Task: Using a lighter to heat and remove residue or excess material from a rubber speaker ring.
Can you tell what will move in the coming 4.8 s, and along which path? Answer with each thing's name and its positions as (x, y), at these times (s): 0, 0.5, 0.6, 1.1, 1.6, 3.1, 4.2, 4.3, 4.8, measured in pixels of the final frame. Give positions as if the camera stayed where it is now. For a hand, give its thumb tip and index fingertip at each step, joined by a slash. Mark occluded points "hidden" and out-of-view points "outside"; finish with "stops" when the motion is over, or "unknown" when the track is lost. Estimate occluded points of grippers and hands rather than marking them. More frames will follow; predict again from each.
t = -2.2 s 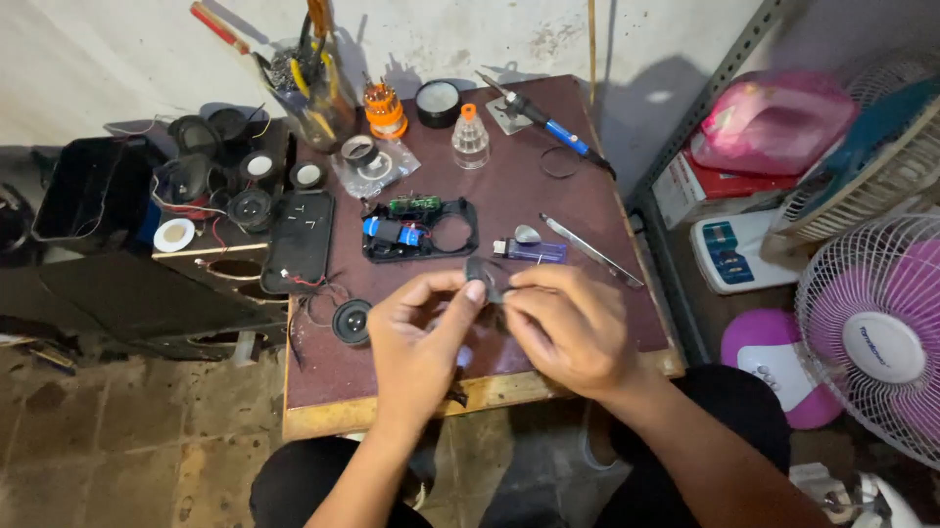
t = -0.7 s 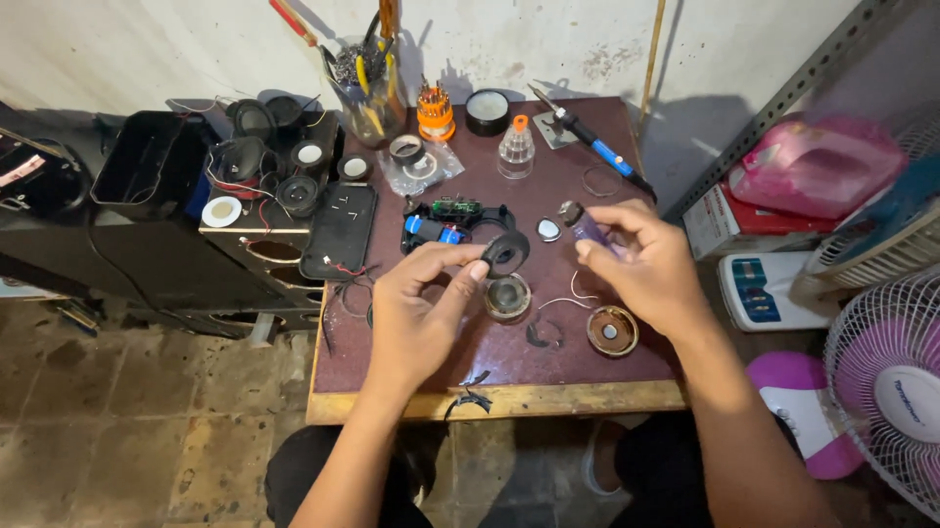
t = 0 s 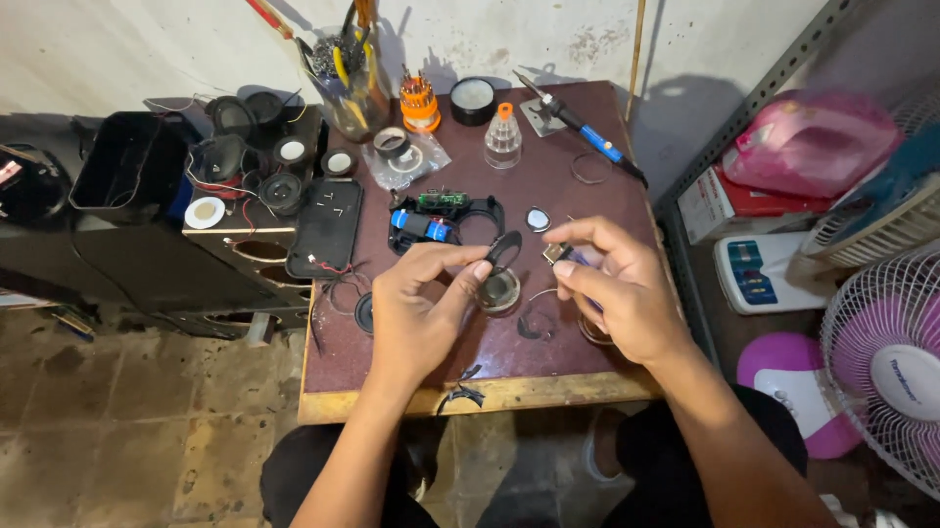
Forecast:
black rubber speaker ring: (504, 249) (503, 252) (506, 251) (508, 252) (508, 255) (538, 279) (535, 298) (533, 296) (527, 297)
purple lighter: (568, 260) (543, 279) (546, 276) (551, 270) (555, 271) (618, 274) (597, 291) stops
left hand: (485, 266)/(483, 253) (489, 267)/(488, 254) (491, 266)/(490, 255) (491, 264)/(492, 256) (491, 265)/(491, 254) (510, 284)/(507, 267) (524, 293)/(529, 290) (523, 292)/(528, 290) (519, 290)/(524, 283)
right hand: (562, 271)/(549, 238) (534, 294)/(530, 267) (538, 285)/(533, 262) (540, 282)/(537, 255) (543, 280)/(542, 252) (567, 274)/(566, 263) (540, 305)/(539, 279) (535, 305)/(534, 285) (541, 301)/(540, 292)

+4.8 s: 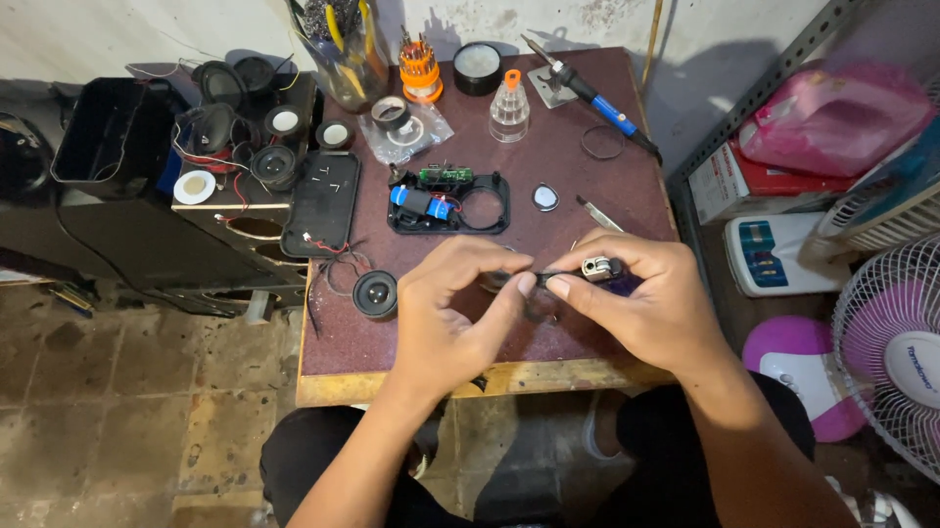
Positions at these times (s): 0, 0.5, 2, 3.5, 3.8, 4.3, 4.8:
left hand: (526, 271)/(532, 265) (530, 273)/(540, 278) (540, 272)/(536, 270) (546, 302)/(542, 304) (542, 301)/(543, 301) (548, 304)/(544, 303) (557, 292)/(550, 289)

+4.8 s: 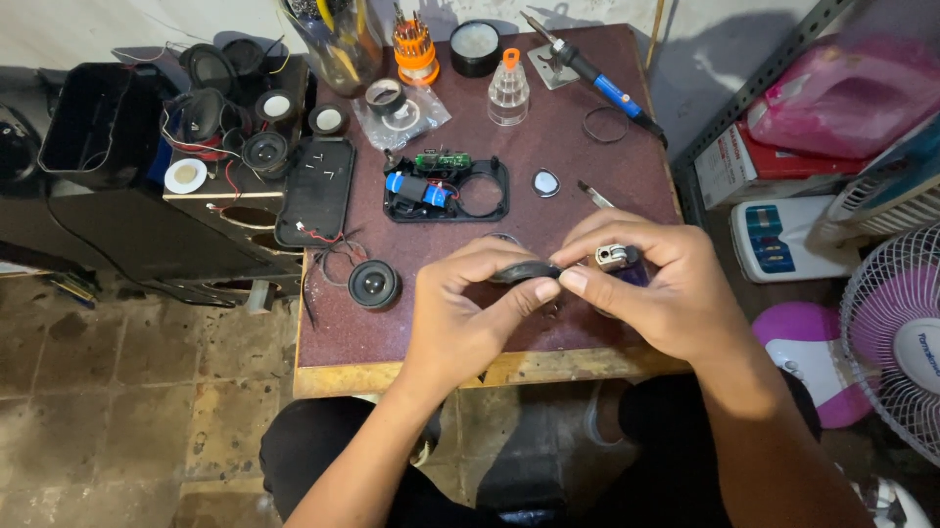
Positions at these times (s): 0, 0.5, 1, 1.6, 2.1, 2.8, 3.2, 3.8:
black rubber speaker ring: (526, 271) (542, 270) (542, 266) (541, 276) (539, 280) (554, 276) (563, 277) (547, 268)
purple lighter: (621, 263) (619, 261) (590, 284) (581, 295) (590, 288) (652, 245) (664, 243) (647, 248)
left hand: (557, 282)/(549, 280) (536, 267)/(525, 239) (539, 266)/(541, 260) (534, 269)/(536, 272) (523, 269)/(529, 271) (489, 279)/(494, 289) (491, 281)/(485, 299) (539, 279)/(541, 272)
right hand: (559, 276)/(553, 263) (565, 264)/(565, 259) (552, 256)/(546, 266) (548, 268)/(550, 278) (552, 263)/(548, 272) (584, 259)/(585, 241) (596, 260)/(596, 237) (580, 267)/(577, 247)

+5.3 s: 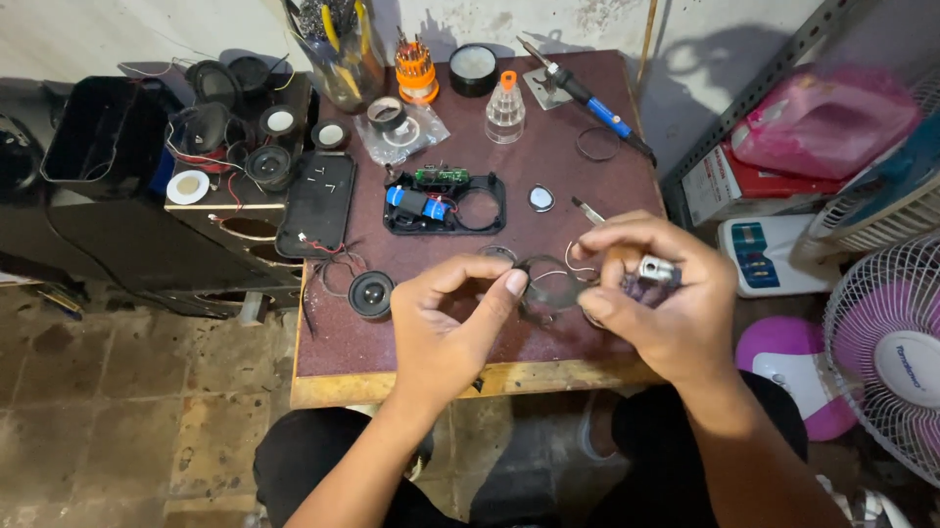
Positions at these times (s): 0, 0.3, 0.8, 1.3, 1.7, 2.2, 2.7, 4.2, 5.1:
black rubber speaker ring: (548, 283) (554, 280) (552, 280) (553, 280) (553, 279) (552, 248) (548, 259) (569, 181) (518, 264)
purple lighter: (651, 279) (652, 270) (644, 261) (639, 261) (634, 260) (639, 247) (637, 252) (636, 231) (608, 255)
left hand: (517, 276)/(520, 286) (522, 278)/(528, 268) (517, 277)/(529, 277) (515, 276)/(524, 279) (515, 276)/(525, 275) (532, 272)/(524, 232) (529, 274)/(528, 249) (686, 473)/(703, 453) (495, 253)/(503, 228)
right hand: (580, 288)/(589, 243) (583, 262)/(580, 263) (590, 266)/(582, 263) (590, 264)/(582, 263) (593, 263)/(587, 263) (581, 234)/(578, 234) (582, 247)/(573, 245) (603, 199)/(603, 208) (552, 258)/(544, 255)

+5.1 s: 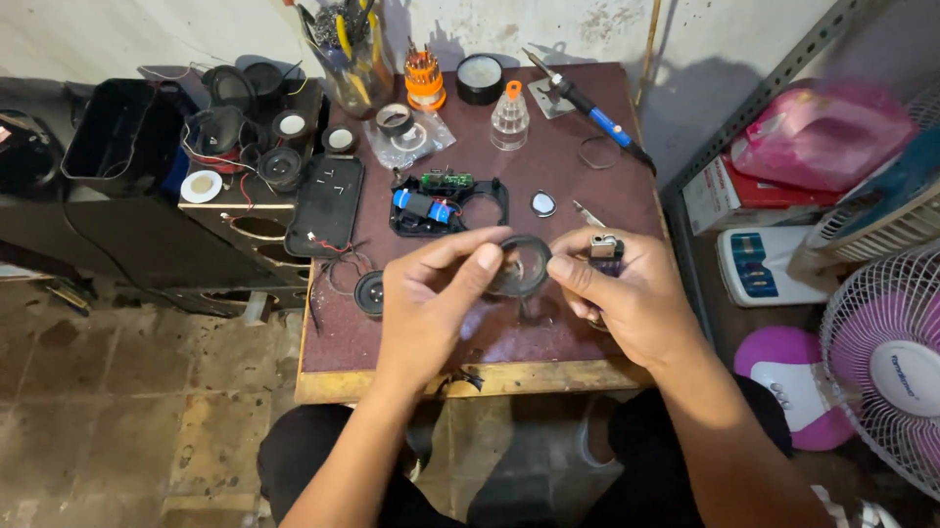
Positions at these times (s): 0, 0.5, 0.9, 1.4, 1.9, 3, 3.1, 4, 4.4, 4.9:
black rubber speaker ring: (519, 265) (519, 272) (523, 278) (528, 294) (535, 301) (529, 281) (532, 282) (538, 289) (540, 305) (553, 294)
left hand: (497, 253)/(505, 230) (505, 257)/(514, 250) (507, 260)/(521, 250) (509, 262)/(520, 267) (514, 274)/(523, 276) (495, 256)/(502, 243) (508, 265)/(504, 245) (529, 274)/(526, 257) (535, 280)/(532, 268) (515, 262)/(529, 272)
right hand: (551, 260)/(544, 258) (550, 264)/(540, 259) (553, 262)/(544, 261) (549, 262)/(547, 266) (548, 269)/(549, 274) (560, 274)/(561, 267) (560, 274)/(560, 270) (551, 268)/(550, 263) (548, 270)/(551, 274) (561, 262)/(564, 269)

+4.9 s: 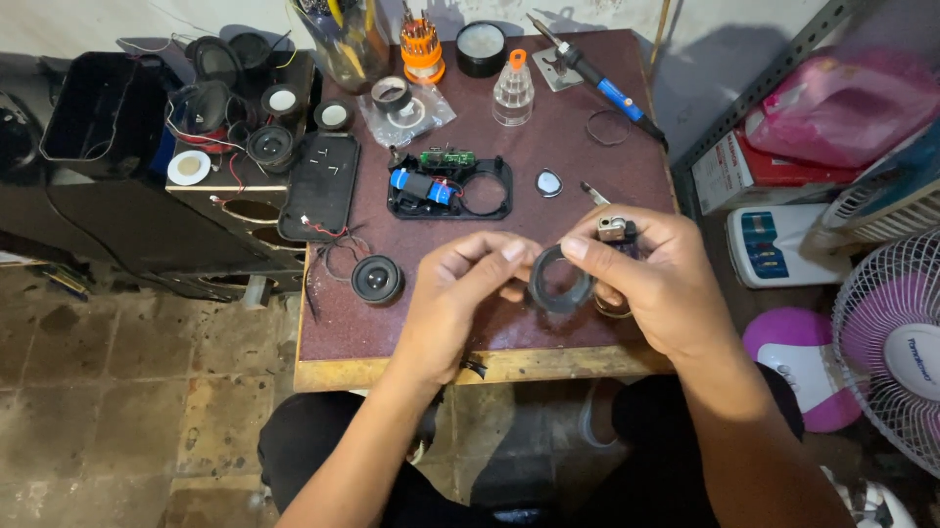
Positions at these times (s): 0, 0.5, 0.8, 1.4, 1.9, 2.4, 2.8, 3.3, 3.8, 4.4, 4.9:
black rubber speaker ring: (561, 279) (541, 265) (541, 272) (533, 271) (521, 262) (517, 265) (519, 267) (535, 257) (552, 253) (530, 270) (521, 270)
purple lighter: (617, 238) (615, 234) (610, 237) (606, 236) (603, 243) (597, 247) (600, 245) (614, 238) (632, 232) (611, 242) (601, 243)
left hand: (522, 245)/(536, 256) (529, 255)/(525, 242) (536, 257)/(532, 246) (534, 256)/(530, 244) (525, 250)/(520, 237) (536, 261)/(525, 232) (534, 264)/(520, 217) (483, 247)/(503, 207) (516, 254)/(510, 227) (529, 256)/(525, 242) (533, 258)/(526, 234)
right hand: (571, 245)/(573, 253) (566, 242)/(569, 247) (564, 245)/(565, 249) (562, 244)/(558, 242) (557, 262)/(555, 257) (551, 266)/(553, 269) (555, 265)/(555, 264) (577, 255)/(570, 253) (591, 248)/(582, 249) (566, 249)/(561, 248) (555, 253)/(553, 257)

